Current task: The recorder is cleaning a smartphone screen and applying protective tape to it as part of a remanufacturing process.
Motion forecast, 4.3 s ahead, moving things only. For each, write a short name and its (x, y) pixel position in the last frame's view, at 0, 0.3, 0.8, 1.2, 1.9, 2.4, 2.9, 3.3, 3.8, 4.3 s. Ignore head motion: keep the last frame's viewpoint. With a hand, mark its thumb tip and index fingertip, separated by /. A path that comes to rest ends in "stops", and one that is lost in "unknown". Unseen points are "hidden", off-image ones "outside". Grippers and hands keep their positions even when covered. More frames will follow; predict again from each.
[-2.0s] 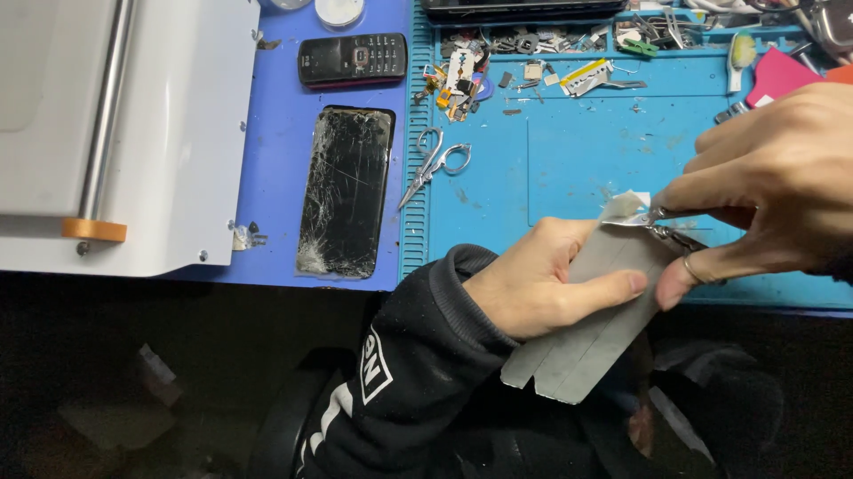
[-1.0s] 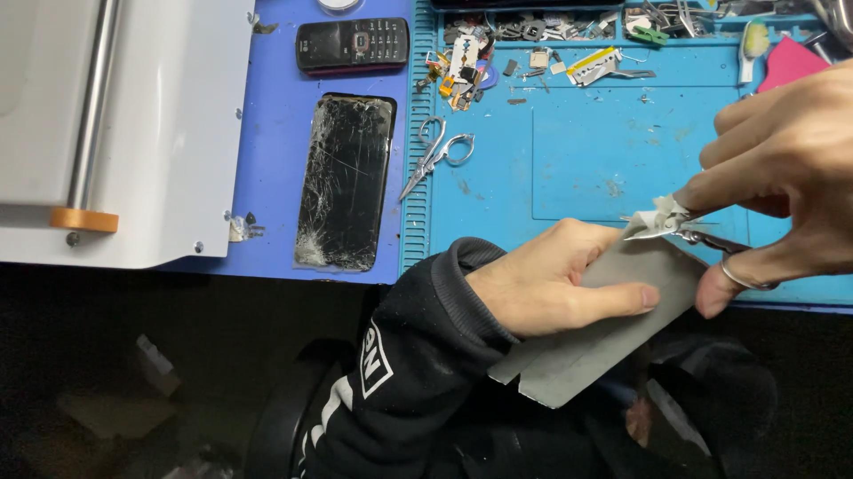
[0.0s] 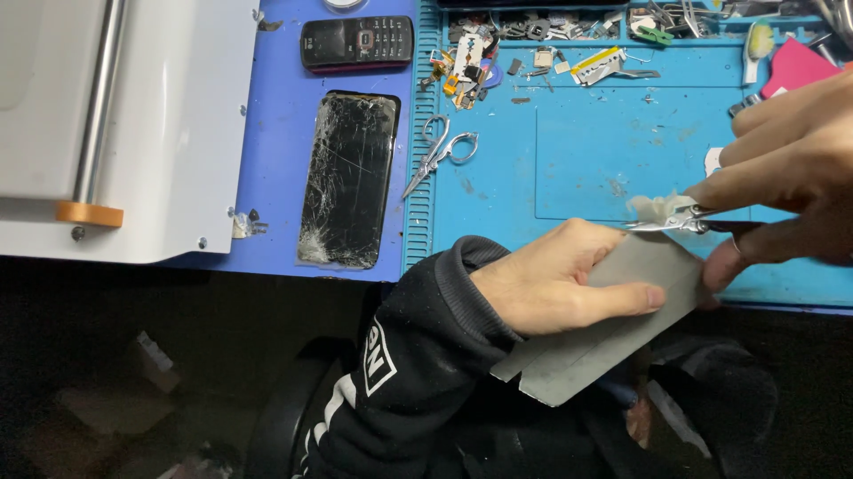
phone screen covered in masking tape: (604, 317) (606, 315) (625, 221) (636, 217) stops
silver folding scissors: (689, 222) (718, 205) (755, 220) (724, 260) (748, 231) (765, 210) (731, 232) (733, 223) stops
left hand: (657, 300)/(662, 280) (656, 297)/(670, 273) (623, 215)/(592, 134) (666, 297)/(642, 201) (625, 236)/(623, 209) (593, 214)/(613, 176) (624, 229)/(650, 209) (698, 275)/(761, 232) (748, 365)/(829, 311) (768, 444)/(846, 425)
right hand: (738, 278)/(662, 213) (749, 284)/(696, 191) (769, 292)/(759, 208) (731, 321)/(740, 249) (765, 273)/(772, 158) (773, 255)/(774, 200) (769, 240)/(747, 170) (711, 300)/(674, 262) (737, 326)/(727, 296) (740, 418)/(731, 389)

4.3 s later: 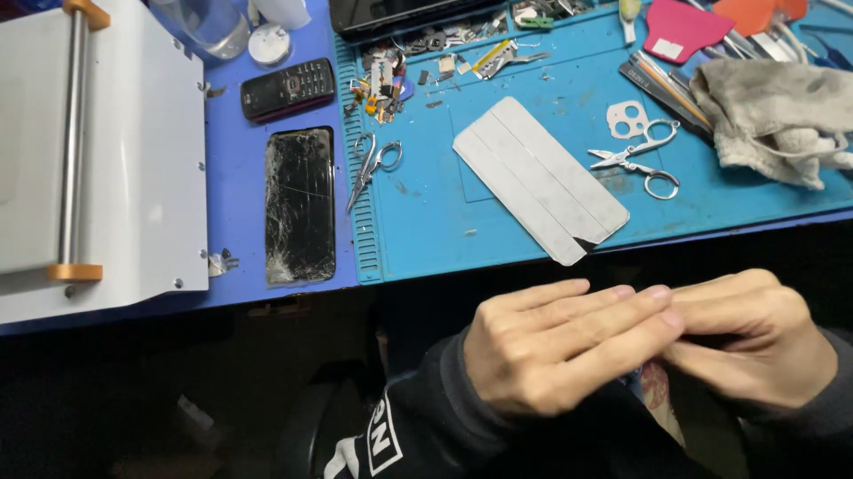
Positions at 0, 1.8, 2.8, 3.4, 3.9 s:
phone screen covered in masking tape: (541, 180) (541, 180) (541, 180) (550, 204) (522, 208)
left hand: (623, 342)/(662, 304) (481, 178)/(484, 156) (513, 157)/(509, 96) (539, 140)/(483, 107) (490, 156)/(476, 151)

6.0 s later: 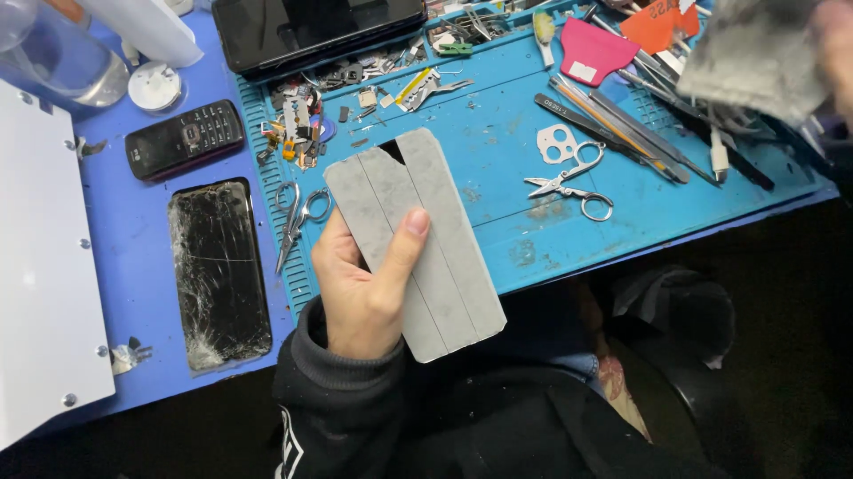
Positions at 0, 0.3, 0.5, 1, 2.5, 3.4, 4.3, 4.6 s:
phone screen covered in masking tape: (416, 245) (420, 243) (427, 245) (423, 251) (428, 259) (418, 282) (421, 279) (426, 282)
metal craft knife: hidden hidden hidden hidden (657, 174) (505, 163) (536, 162) (521, 169)
left hand: (418, 218)/(410, 189) (423, 214)/(416, 189) (431, 217)/(423, 191) (429, 221)/(425, 195) (431, 222)/(429, 196) (402, 222)/(406, 181) (408, 217)/(409, 178) (415, 218)/(418, 186)

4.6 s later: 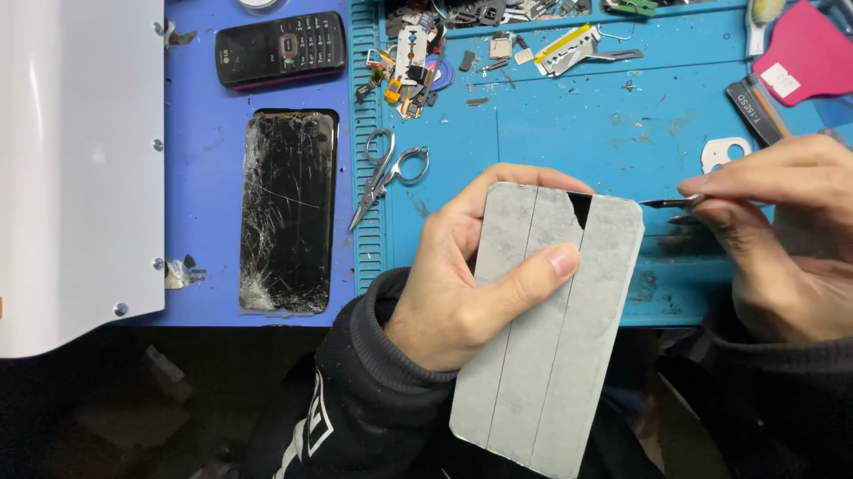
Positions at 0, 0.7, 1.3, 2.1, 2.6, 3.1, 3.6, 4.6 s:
phone screen covered in masking tape: (548, 330) (542, 333) (538, 340) (534, 345) (534, 343) (531, 344) (529, 344) (523, 347)
metal craft knife: (690, 202) (681, 216) (679, 229) (679, 234) (678, 239) (674, 242) (670, 254) (656, 272)
left hand: (566, 256)/(572, 205) (562, 239)/(574, 218) (551, 234)/(569, 224) (552, 237)/(569, 227) (548, 233)/(568, 227) (548, 235)/(566, 229) (543, 234)/(562, 228) (530, 226)/(554, 217)
right hand: (706, 200)/(707, 195) (691, 223)/(684, 201) (694, 227)/(681, 213) (706, 232)/(677, 216) (696, 235)/(675, 220) (692, 239)/(671, 225) (697, 256)/(658, 243) (708, 270)/(654, 258)

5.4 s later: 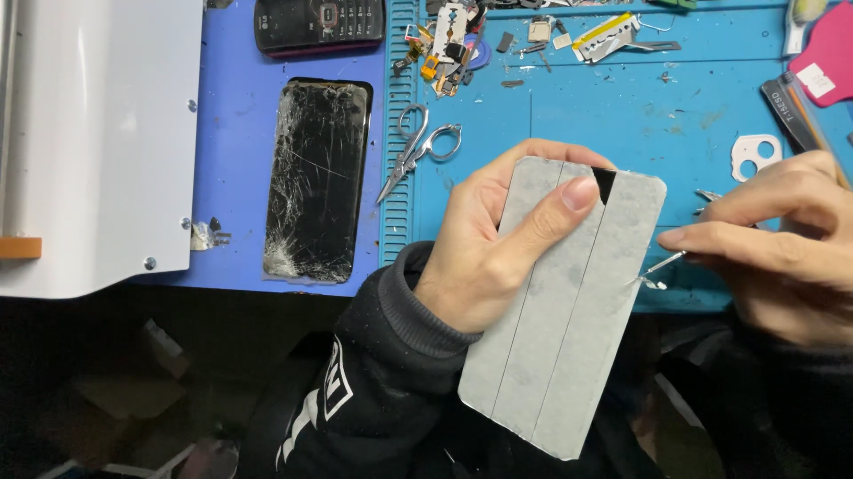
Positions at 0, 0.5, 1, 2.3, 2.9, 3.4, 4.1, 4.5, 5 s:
phone screen covered in masking tape: (564, 306) (558, 309) (564, 307) (569, 312) (569, 309) (568, 313) (568, 289) (583, 283) (590, 287)
metal craft knife: (676, 257) (679, 262) (673, 269) (675, 282) (689, 270) (675, 283) (717, 224) (692, 248) (687, 267)
left hand: (583, 191)/(600, 188) (567, 189)/(587, 179) (573, 193)/(590, 184) (590, 206)/(605, 202) (588, 202)/(606, 195) (586, 201)/(605, 196) (581, 220)/(560, 142) (598, 222)/(580, 146) (611, 234)/(603, 150)
right hand: (726, 263)/(678, 244) (736, 259)/(685, 241) (724, 264)/(670, 251) (735, 290)/(656, 264) (742, 268)/(676, 247) (730, 280)/(673, 269) (728, 223)/(717, 215) (713, 243)/(691, 230) (717, 259)/(686, 248)

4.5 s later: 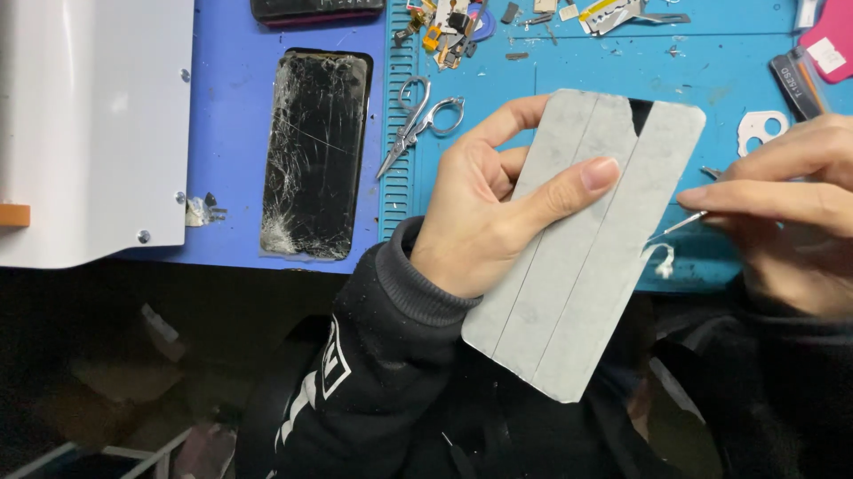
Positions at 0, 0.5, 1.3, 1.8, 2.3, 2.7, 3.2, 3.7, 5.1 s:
metal craft knife: (693, 218) (687, 238) (676, 258) (745, 222) (675, 245) (668, 245) stops
left hand: (601, 178)/(583, 108) (613, 189)/(606, 110) (618, 192)/(617, 114) (601, 173)/(601, 104) (600, 177)/(601, 109) (594, 170)/(593, 102) (582, 167)/(583, 96) (593, 171)/(589, 97) (583, 166)/(578, 94)
right hand: (714, 215)/(693, 199) (717, 232)/(687, 217) (739, 246)/(672, 238) (749, 231)/(718, 205) (704, 230)/(678, 220) (716, 240)/(670, 225) (721, 237)/(671, 221) (704, 221)/(676, 217) (708, 242)/(669, 220)

